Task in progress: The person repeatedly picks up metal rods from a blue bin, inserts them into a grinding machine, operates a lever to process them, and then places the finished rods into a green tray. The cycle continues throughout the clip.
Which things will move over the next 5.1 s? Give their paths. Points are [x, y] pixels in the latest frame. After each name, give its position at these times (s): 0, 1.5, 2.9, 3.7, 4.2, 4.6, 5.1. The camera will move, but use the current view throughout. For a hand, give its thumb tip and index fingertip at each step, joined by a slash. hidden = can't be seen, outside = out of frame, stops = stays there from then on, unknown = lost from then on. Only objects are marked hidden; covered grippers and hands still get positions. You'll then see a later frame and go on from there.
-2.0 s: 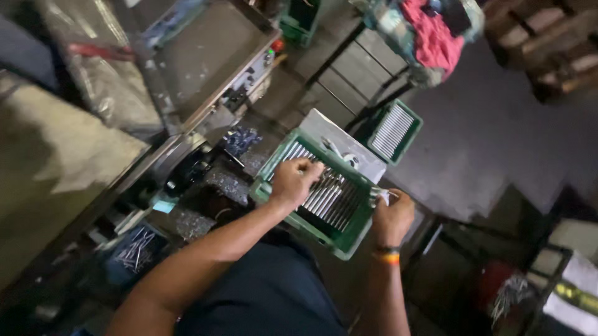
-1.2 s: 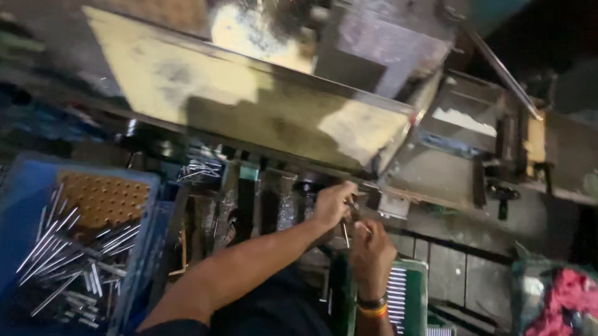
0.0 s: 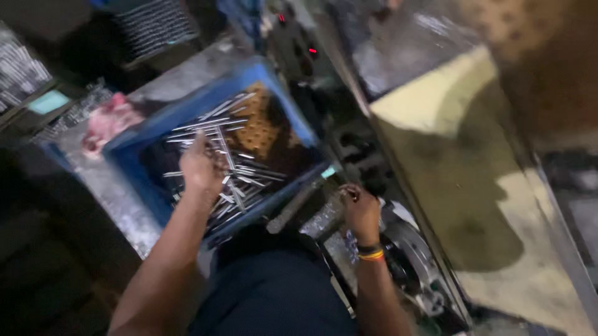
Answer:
shiny steel rod: hidden hidden outside [555, 69] [567, 76] [534, 71] [530, 72]
shiny steel rod: hidden [349, 222] outside [552, 97] [555, 87] [558, 80] [559, 77]
small metal driving clamp: hidden [368, 204] outside hidden hidden [555, 46] [555, 46]
left hand: [200, 133]/[210, 146] [376, 182]/[364, 205] outside [559, 56]/[551, 57] [576, 62]/[568, 70] [549, 48]/[550, 48] [547, 50]/[545, 49]
right hand: [343, 194]/[344, 190] [364, 239]/[359, 238] outside outside outside outside outside

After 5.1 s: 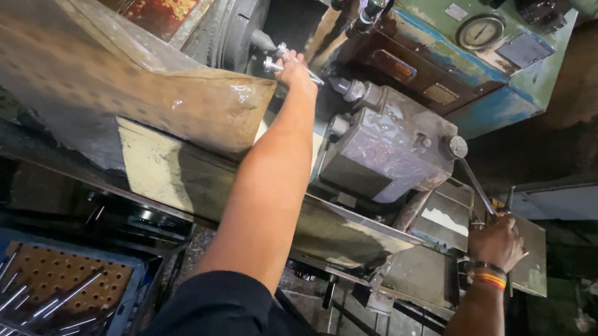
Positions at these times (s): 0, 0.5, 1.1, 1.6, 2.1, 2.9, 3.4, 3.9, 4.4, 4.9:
long steel tailstock lever: [477, 187] [473, 187] [476, 180] [520, 246] stops
shiny steel rod: [290, 73] [299, 72] [290, 64] [322, 209] outside outside outside outside outside outside
shiny steel rod: [305, 69] [306, 63] [299, 55] [275, 60] hidden hidden hidden hidden hidden hidden
small metal driving clamp: [282, 50] [283, 48] [273, 41] [250, 44] hidden hidden hidden hidden hidden hidden
small metal driving clamp: [269, 64] [270, 64] [268, 57] [339, 239] outside outside outside hidden hidden hidden
left hand: [286, 53]/[286, 52] [285, 51]/[286, 51] [277, 45]/[283, 48] unknown
right hand: [486, 229]/[498, 227] [480, 228]/[492, 224] [471, 240]/[507, 223] outside outside outside outside outside outside outside

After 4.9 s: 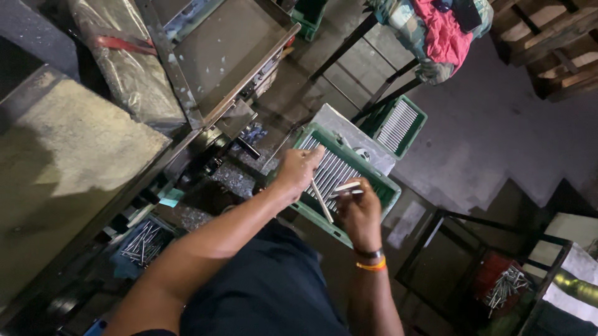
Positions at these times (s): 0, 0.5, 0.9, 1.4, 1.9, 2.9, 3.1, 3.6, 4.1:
flat metal snap gauge: [348, 189] [333, 183] [407, 193] [399, 179] [386, 194] stops
shiny steel rod: [320, 199] [327, 207] [291, 188] [271, 191] [222, 186] hidden hidden [281, 180] [292, 161]
small metal driving clamp: hidden hidden hidden hidden hidden hidden [269, 160] [288, 148] [238, 135]
left hand: [321, 148]/[313, 170] [330, 156]/[322, 178] [291, 143]/[288, 162] [272, 145]/[268, 159] [227, 141]/[230, 152] [279, 168]/[262, 178] [289, 152]/[274, 166] [298, 130]/[292, 145] [221, 115]/[234, 132]
right hand: [342, 199]/[341, 189] [330, 195]/[327, 185] [398, 191]/[400, 189] [392, 174]/[393, 171] [283, 116]/[276, 107] [281, 171]/[272, 179] [296, 162]/[285, 179] [291, 163]/[295, 167] [307, 159]/[305, 155]

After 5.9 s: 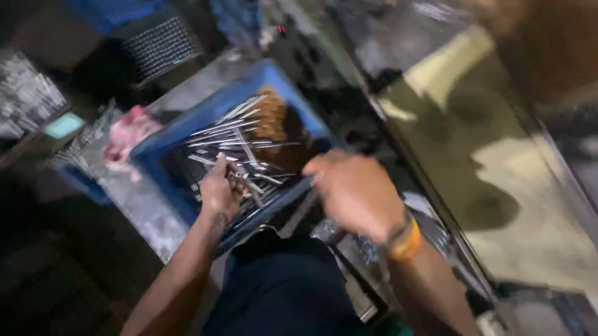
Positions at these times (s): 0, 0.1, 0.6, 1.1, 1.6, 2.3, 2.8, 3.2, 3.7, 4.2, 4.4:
shiny steel rod: hidden hidden [274, 163] [344, 210] hidden hidden hidden hidden hidden hidden hidden
small metal driving clamp: hidden hidden [238, 181] [341, 189] [373, 223] hidden hidden hidden hidden hidden hidden
left hand: [221, 158]/[234, 172] [210, 168]/[226, 177] [237, 179]/[244, 173] [335, 179]/[340, 194] [377, 205]/[373, 221] [417, 251]/[394, 249] [334, 128]/[314, 133] [326, 125]/[310, 126] [327, 125]/[310, 130] [324, 124]/[305, 129] [323, 122]/[304, 132]
right hand: [319, 190]/[308, 180] [304, 164]/[297, 160] [289, 168]/[288, 164] [347, 216]/[348, 216] [405, 232]/[390, 231] [430, 247]/[422, 260] [460, 285]/[455, 292] [445, 286]/[449, 289] [444, 290]/[444, 295] stops

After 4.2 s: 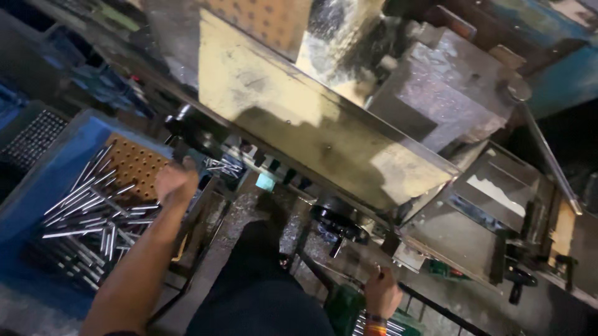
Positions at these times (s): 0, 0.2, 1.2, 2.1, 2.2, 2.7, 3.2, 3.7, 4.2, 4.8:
long steel tailstock lever: [549, 154] [549, 154] [549, 154] [524, 153] [527, 156] [528, 160] [525, 160] [534, 158] [526, 170] [526, 170]
shiny steel rod: hidden hidden outside [370, 36] [363, 32] [348, 36] [352, 37] [353, 28] [346, 6] [473, 314]
shiny steel rod: hidden hidden hidden [373, 63] [372, 57] [364, 34] [364, 27] [364, 19] hidden hidden
small metal driving clamp: hidden hidden outside [351, 23] [353, 20] [332, 26] [328, 21] [328, 11] outside [508, 307]
small metal driving clamp: hidden hidden hidden hidden hidden [342, 16] [339, 12] [339, 2] hidden hidden
left hand: [188, 158]/[177, 170] [185, 157]/[176, 173] outside/[386, 18] [365, 26]/[365, 33] [363, 23]/[362, 30] [349, 17]/[349, 15] [349, 8]/[351, 10] [346, 2]/[350, 3] outside [497, 310]/[494, 311]
right hand: [376, 267]/[379, 274] [375, 268]/[377, 273] [440, 222]/[434, 227] [532, 197]/[553, 196] [529, 199]/[551, 197] [529, 203]/[553, 200] [529, 205]/[566, 200] [523, 214]/[573, 200] [381, 285]/[389, 279] outside

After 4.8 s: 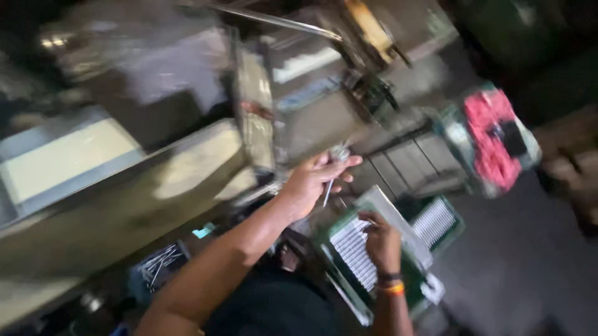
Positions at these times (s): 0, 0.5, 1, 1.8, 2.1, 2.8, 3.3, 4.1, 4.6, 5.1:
flat metal snap gauge: [433, 288] [440, 275] [388, 247] [428, 263] [431, 269] [436, 268] [436, 268] [436, 268] hidden hidden
shiny steel rod: [330, 184] [359, 241] [371, 260] [369, 252] [360, 257] hidden hidden hidden hidden hidden
small metal driving clamp: [339, 152] [353, 219] [358, 219] [357, 220] [356, 220] [359, 214] [360, 209] [189, 275] outside outside
left hand: [339, 160]/[346, 158] [368, 219]/[364, 227] [373, 214]/[366, 235] [370, 208]/[363, 226] [370, 217]/[363, 227] [395, 226]/[379, 230] [354, 185]/[357, 199] [169, 263]/[180, 274] outside outside
right hand: [376, 228]/[367, 215] [436, 274]/[442, 280] [379, 249]/[379, 247] [423, 272]/[421, 266] [427, 270]/[439, 273] [385, 237]/[380, 240] [372, 229]/[372, 225] [342, 225]/[346, 218] [188, 307]/[185, 301] outside

